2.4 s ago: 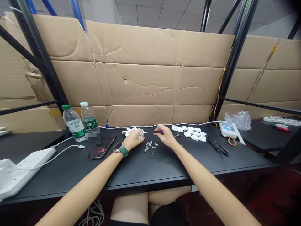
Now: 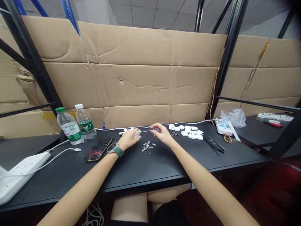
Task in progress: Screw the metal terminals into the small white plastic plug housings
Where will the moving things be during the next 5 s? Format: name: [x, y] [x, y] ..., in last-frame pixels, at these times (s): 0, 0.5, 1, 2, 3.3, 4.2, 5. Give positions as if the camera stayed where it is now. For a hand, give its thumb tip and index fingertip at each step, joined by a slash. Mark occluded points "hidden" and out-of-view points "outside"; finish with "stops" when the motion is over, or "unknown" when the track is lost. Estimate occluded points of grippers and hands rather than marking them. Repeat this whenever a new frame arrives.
small white plastic plug housing: [137, 134] [138, 134] [139, 135] [138, 133] [138, 134] [142, 135] [144, 137]
left hand: [140, 137]/[140, 135] [141, 137]/[140, 135] [142, 137]/[140, 135] [143, 136]/[140, 134] [144, 137]/[140, 134] [146, 140]/[144, 135] [147, 141]/[144, 137]
right hand: [152, 131]/[151, 129] [152, 132]/[151, 131] [151, 132]/[151, 130] [154, 127]/[153, 128] [150, 132]/[149, 132] [150, 130]/[150, 133] [147, 137]/[148, 137]

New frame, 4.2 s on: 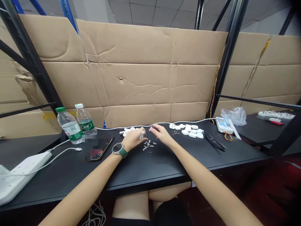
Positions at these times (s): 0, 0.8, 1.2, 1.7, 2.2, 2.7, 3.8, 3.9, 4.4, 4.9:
small screwdriver with purple-red handle: [152, 127] [153, 133] [154, 133] [153, 133] [153, 137] [153, 138] [153, 134] [154, 133] [156, 125] [155, 126]
small metal terminal: hidden hidden hidden hidden hidden [149, 142] [147, 134] [147, 134] hidden hidden
right hand: [150, 129]/[151, 132] [147, 136]/[148, 136] [147, 134]/[148, 137] [149, 138]/[149, 137] [150, 140]/[151, 142] [155, 140]/[150, 141] [148, 135]/[149, 137] [148, 135]/[149, 137] [155, 125]/[153, 126] [154, 125]/[153, 126]

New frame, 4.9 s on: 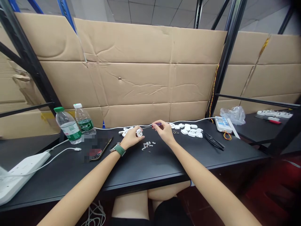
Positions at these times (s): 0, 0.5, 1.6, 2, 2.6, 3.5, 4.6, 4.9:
left hand: [144, 136]/[142, 132] [143, 136]/[142, 132] [139, 135]/[140, 133] stops
right hand: [153, 124]/[153, 126] [152, 126]/[151, 127] [151, 130]/[149, 130] [150, 131]/[147, 129] [151, 130]/[149, 130] [153, 126]/[151, 130] [151, 130]/[147, 130] [152, 129]/[149, 127]

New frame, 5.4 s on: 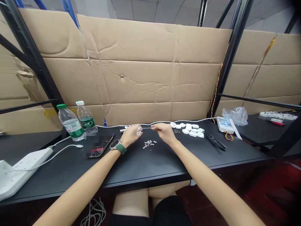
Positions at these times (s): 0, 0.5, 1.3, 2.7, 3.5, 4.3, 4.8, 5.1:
small screwdriver with purple-red handle: [152, 127] [153, 128] [153, 128] [154, 129] [155, 130] [157, 129] [154, 134] [155, 133]
small white plastic plug housing: [139, 131] [139, 130] [139, 130] [140, 131] [140, 131] [141, 132] [146, 133] [147, 132]
left hand: [141, 132]/[141, 131] [141, 131]/[140, 130] [141, 132]/[141, 130] [143, 132]/[142, 131] [145, 132]/[144, 132] [147, 140]/[145, 130] [147, 136]/[151, 131] [148, 137]/[151, 130]
right hand: [154, 128]/[151, 131] [154, 125]/[152, 124] [153, 127]/[151, 126] [157, 130]/[156, 130] [159, 131]/[156, 131] [159, 131]/[157, 131] [148, 138]/[150, 136] [148, 137]/[149, 134]

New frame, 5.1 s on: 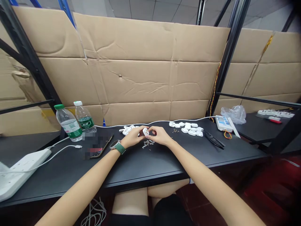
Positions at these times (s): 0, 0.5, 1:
left hand: [147, 136]/[150, 129] [141, 137]/[143, 130] [133, 128]/[128, 123]
right hand: [147, 136]/[148, 134] [151, 136]/[153, 134] [155, 134]/[153, 136]

